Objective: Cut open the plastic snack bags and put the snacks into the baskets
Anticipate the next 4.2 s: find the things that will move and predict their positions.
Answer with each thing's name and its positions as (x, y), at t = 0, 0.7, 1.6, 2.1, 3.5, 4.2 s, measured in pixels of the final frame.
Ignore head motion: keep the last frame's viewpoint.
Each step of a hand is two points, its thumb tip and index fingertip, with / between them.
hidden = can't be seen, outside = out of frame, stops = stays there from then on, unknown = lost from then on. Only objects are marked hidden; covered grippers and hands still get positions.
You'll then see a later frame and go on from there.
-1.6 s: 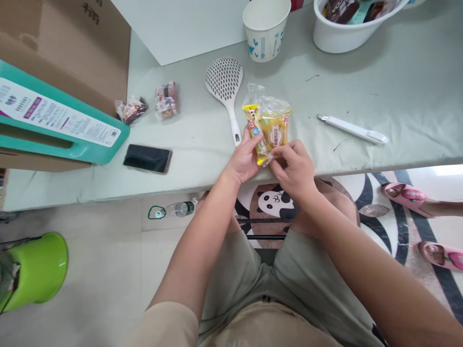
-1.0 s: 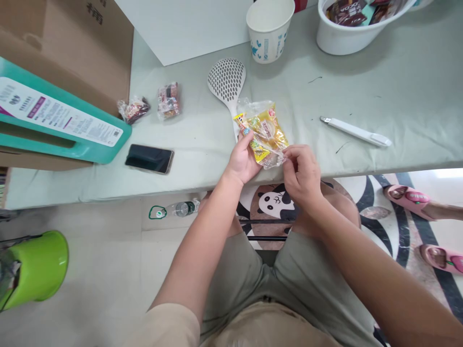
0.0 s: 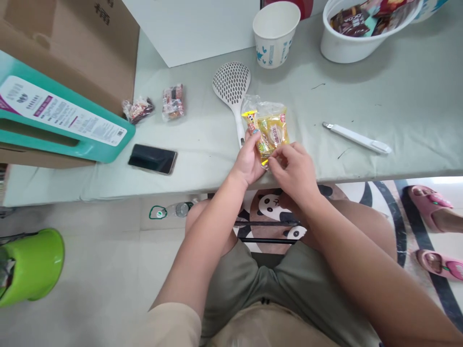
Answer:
narrow yellow snack packet: (255, 136) (252, 126) (253, 120) (238, 119) (280, 135) (269, 137)
square yellow snack packet: (274, 132) (273, 126) (271, 133) (257, 122) (301, 137) (299, 138)
clear plastic bag: (267, 127) (283, 134) (289, 132) (280, 116) (304, 129) (304, 129)
left hand: (259, 131)/(263, 116) (254, 117)/(261, 109) (263, 128)/(253, 110) (255, 120)/(238, 104) (283, 147)/(285, 137) (272, 133)/(272, 130)
right hand: (270, 161)/(272, 160) (310, 134)/(316, 142) (316, 109)/(318, 114) (291, 122)/(305, 109) (295, 139)/(298, 126) (288, 146)/(296, 130)

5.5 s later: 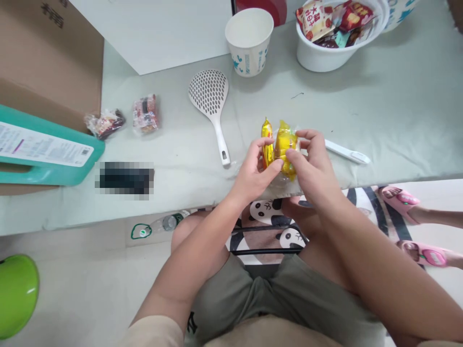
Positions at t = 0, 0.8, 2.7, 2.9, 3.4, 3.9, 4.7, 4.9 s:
narrow yellow snack packet: (268, 142) (248, 137) (330, 24) stops
square yellow snack packet: (286, 147) (238, 150) (352, 33) stops
clear plastic bag: (289, 152) (279, 148) (282, 142) (277, 144) (271, 127) (241, 146) (232, 151) (242, 149)
left hand: (282, 157)/(272, 142) (244, 144)/(248, 135) unknown
right hand: (286, 150)/(293, 136) (273, 148)/(270, 141) (265, 154)/(261, 152) (263, 154)/(259, 154) (265, 145)/(257, 140) (259, 142)/(269, 120) (256, 149)/(263, 131) (264, 143)/(269, 127)

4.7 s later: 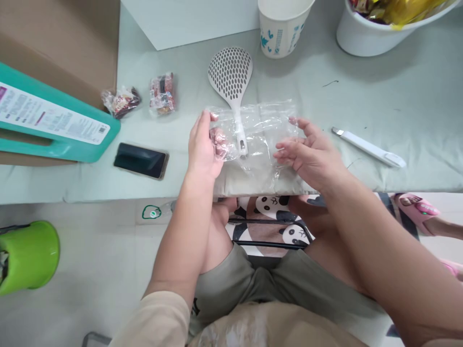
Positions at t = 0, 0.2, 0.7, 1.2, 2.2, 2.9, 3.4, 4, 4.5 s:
clear plastic bag: (255, 140) (265, 138) (272, 128) (262, 135) (267, 132) (269, 133) stops
left hand: (211, 100)/(222, 115) (230, 119)/(224, 103) (240, 159)/(239, 147) (218, 137)/(215, 143) (226, 140)/(224, 146) (228, 139)/(226, 146) (229, 140)/(229, 146) (232, 141)/(230, 146) (232, 143)/(228, 149)
right hand: (281, 140)/(287, 120) (288, 133)/(294, 116) (300, 124)/(309, 110) (312, 130)/(311, 122) (306, 174)/(307, 177) (298, 204)/(285, 207) (298, 163)/(307, 170) (317, 116)/(314, 135) (305, 132)/(309, 118)

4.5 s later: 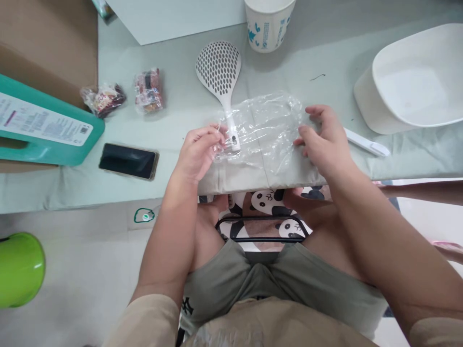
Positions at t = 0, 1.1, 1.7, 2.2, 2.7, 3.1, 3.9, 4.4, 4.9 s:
clear plastic bag: (262, 130) (277, 134) (279, 133) (272, 121) (265, 131) (268, 122) (262, 136) (261, 137) (254, 137)
left hand: (223, 138)/(219, 144) (240, 132)/(226, 131) (237, 133)/(224, 104) (232, 128)/(224, 115) (240, 145)/(232, 119) (228, 133)/(220, 120) (224, 125)/(223, 118) (225, 126)/(215, 131) (210, 105)/(203, 121)
right hand: (296, 125)/(299, 112) (304, 119)/(308, 112) (315, 101)/(310, 104) (298, 126)/(322, 89) (297, 126)/(298, 112) (304, 123)/(306, 108) (299, 124)/(298, 111) (298, 128)/(304, 131) (287, 132)/(299, 131)

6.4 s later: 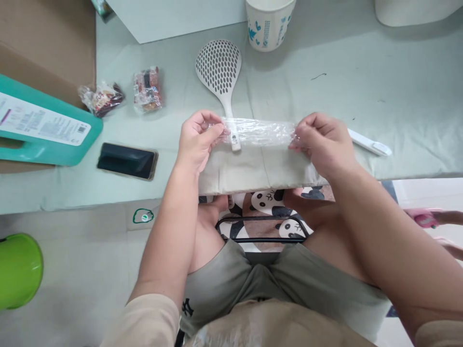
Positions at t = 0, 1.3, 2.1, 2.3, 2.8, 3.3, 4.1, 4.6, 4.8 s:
clear plastic bag: (259, 133) (240, 147) (265, 155) (254, 158) (277, 153) (272, 145) (260, 151) (266, 143) (260, 134)
left hand: (224, 120)/(216, 120) (221, 119)/(215, 110) (267, 161)/(269, 171) (255, 131)/(270, 143) (277, 170)/(267, 183) (274, 163)/(283, 145) (275, 154)/(267, 151) (279, 142)/(276, 141) (273, 131)/(270, 133)
right hand: (288, 132)/(295, 127) (262, 186)/(256, 197) (272, 151)/(274, 164) (261, 189)/(253, 200) (273, 177)/(251, 153) (268, 165)/(265, 159) (264, 160)/(264, 167) (261, 143)/(275, 144) (270, 134)/(272, 134)

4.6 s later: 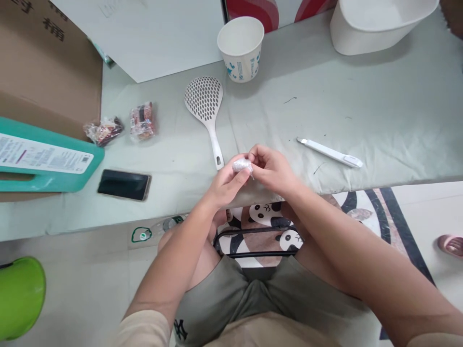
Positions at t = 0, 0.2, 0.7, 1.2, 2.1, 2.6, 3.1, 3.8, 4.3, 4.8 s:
clear plastic bag: (242, 166) (236, 159) (237, 160) (219, 66) hidden hidden hidden hidden hidden hidden
clear bag of red and pink snacks: (143, 121) (143, 121) (143, 121) (143, 121) (141, 118) (189, 123) (264, 131) (248, 136) (265, 142) (243, 140)
white utility knife: (331, 152) (331, 152) (331, 152) (331, 152) (331, 152) (331, 152) (331, 152) (313, 146) (283, 137) (288, 142)
left hand: (251, 166)/(255, 162) (245, 157)/(248, 155) (244, 158)/(247, 157) (228, 67)/(215, 65) (155, 125)/(136, 115) unknown
right hand: (237, 167)/(251, 166) (243, 160)/(247, 159) (238, 163)/(253, 162) (236, 159)/(242, 162) (232, 167)/(224, 167) (231, 164)/(226, 163) unknown

